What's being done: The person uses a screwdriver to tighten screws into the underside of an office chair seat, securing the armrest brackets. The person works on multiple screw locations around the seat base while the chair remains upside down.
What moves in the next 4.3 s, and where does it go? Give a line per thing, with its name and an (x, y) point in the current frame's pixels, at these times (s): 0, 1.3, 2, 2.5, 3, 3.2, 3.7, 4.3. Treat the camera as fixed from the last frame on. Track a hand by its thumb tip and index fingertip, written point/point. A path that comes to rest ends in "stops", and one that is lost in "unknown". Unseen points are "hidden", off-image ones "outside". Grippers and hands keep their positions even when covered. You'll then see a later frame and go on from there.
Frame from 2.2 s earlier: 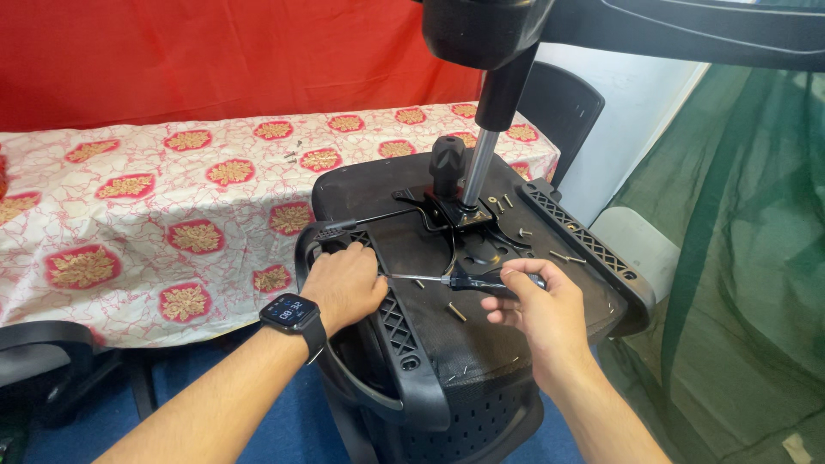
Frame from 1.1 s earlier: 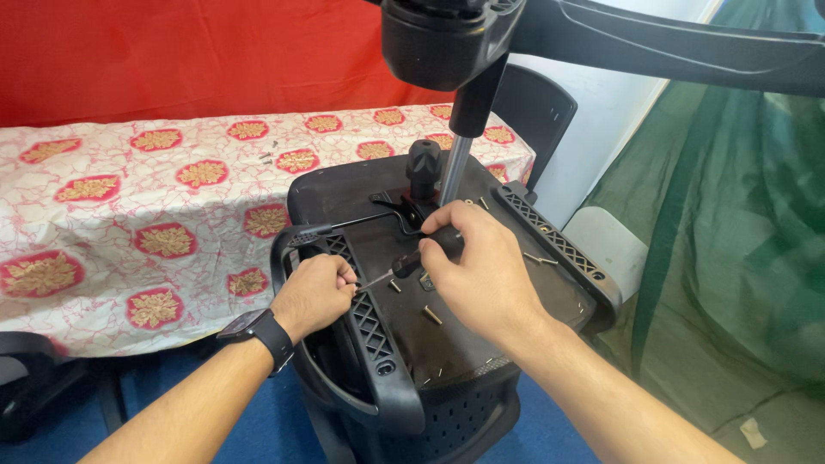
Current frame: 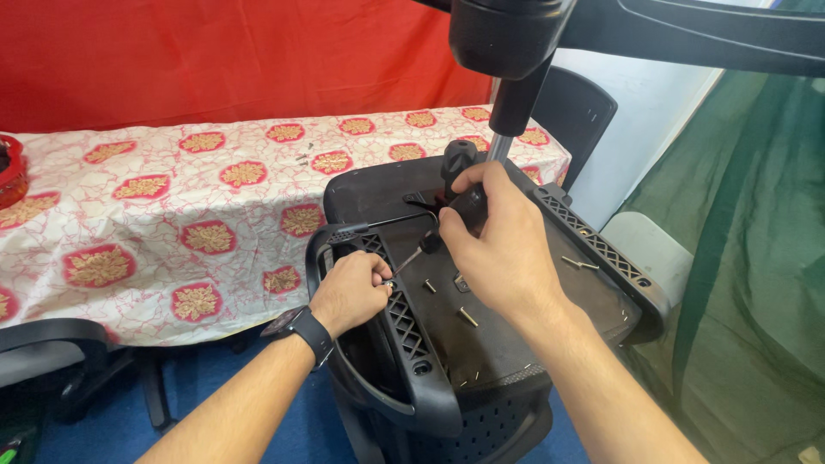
black-handled screwdriver: (436, 237) (413, 224) (410, 227) (411, 237) (402, 231) (397, 245) (401, 238) (422, 226)
right hand: (447, 213)/(461, 189) (409, 206)/(434, 174) (411, 242)/(387, 214) (409, 221)/(447, 189) (393, 230)/(386, 206) (390, 224)/(420, 171) (393, 224)/(404, 203) (435, 216)/(431, 202)

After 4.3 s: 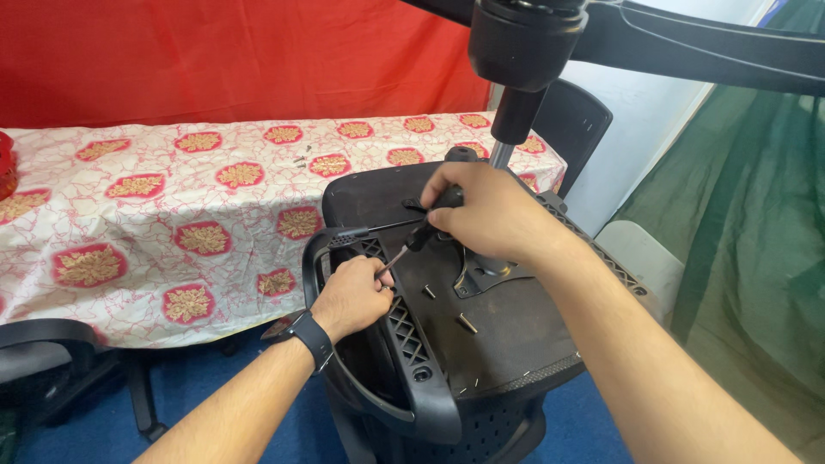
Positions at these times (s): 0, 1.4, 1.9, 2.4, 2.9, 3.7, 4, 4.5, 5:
black-handled screwdriver: (423, 233) (514, 283) (499, 284) (482, 263) (440, 233) (393, 236) (392, 237) (390, 235) (392, 243)
black office chair: (477, 277) (477, 277) (480, 281) (468, 276) (442, 270) (446, 289) (449, 288) stops
brass screw: hidden hidden hidden hidden hidden (373, 277) (373, 277) (382, 295) (382, 301)
left hand: (385, 291)/(383, 288) (375, 294)/(374, 279) (365, 312)/(372, 278) (377, 322)/(378, 290) (381, 344)/(392, 307) (357, 308)/(353, 272) (353, 312)/(356, 279) (350, 306)/(358, 296) (361, 304)/(377, 287)
right hand: (436, 224)/(432, 210) (557, 284)/(553, 283) (538, 281)/(536, 281) (518, 260)/(520, 259) (457, 220)/(465, 217) (389, 216)/(406, 202) (385, 219)/(405, 203) (376, 225)/(389, 203) (381, 222)/(413, 206)

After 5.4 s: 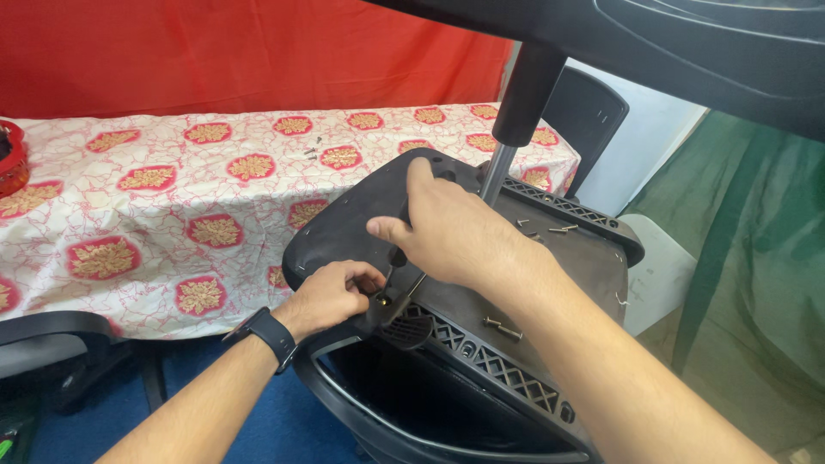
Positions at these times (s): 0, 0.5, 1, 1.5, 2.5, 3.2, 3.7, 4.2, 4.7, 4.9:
black-handled screwdriver: (398, 253) (402, 240) (403, 241) (402, 241) (393, 251) (401, 243) (402, 241) (404, 231) (397, 250) (407, 236)
left hand: (363, 304)/(380, 285) (367, 307)/(384, 289) (368, 308)/(384, 289) (371, 307)/(386, 289) (378, 304)/(384, 291) stops
right hand: (384, 230)/(425, 194) (392, 232)/(403, 209) (393, 232)/(402, 206) (393, 234)/(400, 205) (383, 232)/(410, 186) (394, 258)/(377, 234) (424, 259)/(385, 233) (377, 251)/(384, 182) (396, 233)/(413, 217) (388, 251)/(398, 183)

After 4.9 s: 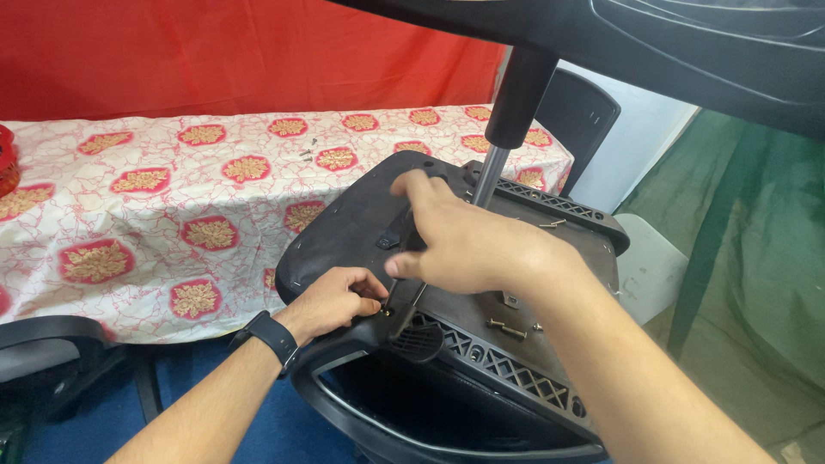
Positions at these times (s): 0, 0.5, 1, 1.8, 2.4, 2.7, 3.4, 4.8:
black-handled screwdriver: (411, 244) (404, 260) (402, 253) (402, 264) (403, 250) (401, 249) (399, 251) (403, 260)
right hand: (393, 259)/(402, 190) (404, 239)/(424, 228) (409, 277)/(386, 240) (390, 236)/(431, 205) (390, 277)/(371, 215) (386, 279)/(370, 244) (389, 287)/(361, 251) (394, 235)/(415, 225)

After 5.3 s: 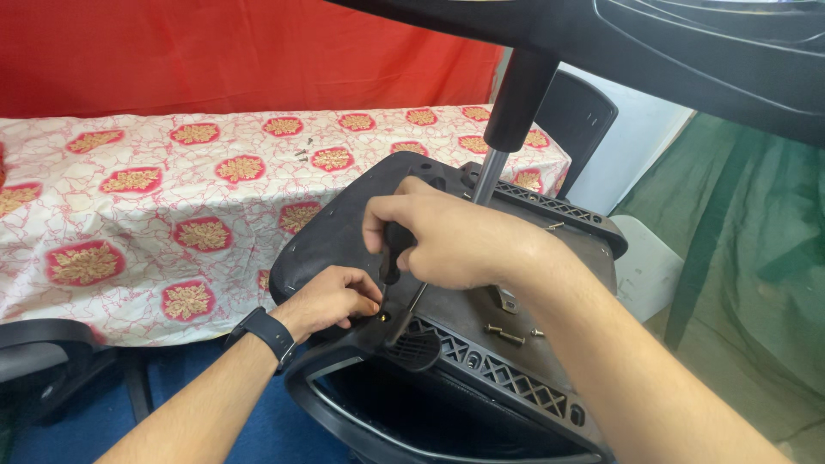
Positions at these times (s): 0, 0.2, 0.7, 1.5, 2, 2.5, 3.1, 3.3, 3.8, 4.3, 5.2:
black-handled screwdriver: (393, 253) (393, 261) (393, 260) (393, 264) (392, 252) (389, 255) (379, 253) (389, 269) (397, 257) (395, 266) (391, 258)
right hand: (395, 275)/(371, 248) (378, 238)/(418, 200) (387, 249)/(400, 231) (383, 259)/(395, 238) (375, 271)/(363, 234) (378, 233)/(428, 207) (359, 271)/(343, 240) (386, 239)/(420, 227) (388, 288)/(367, 253) (385, 240)/(424, 193) (392, 275)/(374, 263)

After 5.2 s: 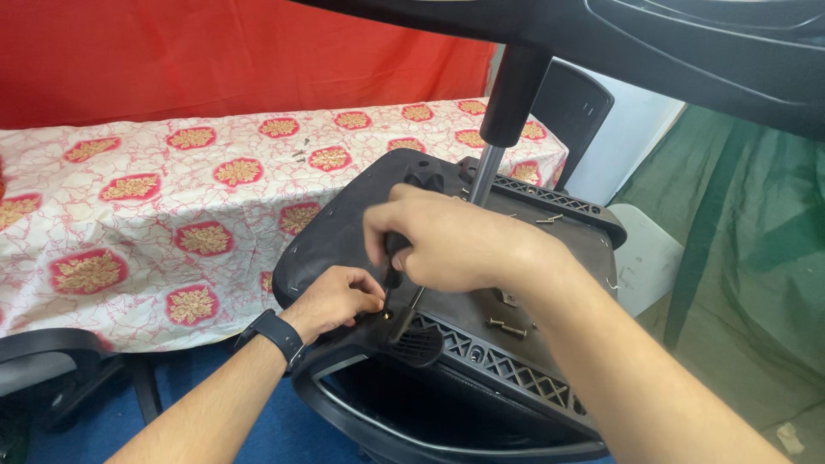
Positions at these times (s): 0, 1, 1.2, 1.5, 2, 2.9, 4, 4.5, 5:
right hand: (396, 272)/(378, 261) (378, 262)/(377, 195) (379, 270)/(372, 242) (385, 243)/(407, 228) (391, 279)/(366, 246) (379, 260)/(357, 204) (377, 293)/(358, 274) (384, 258)/(404, 235) (382, 236)/(422, 232)

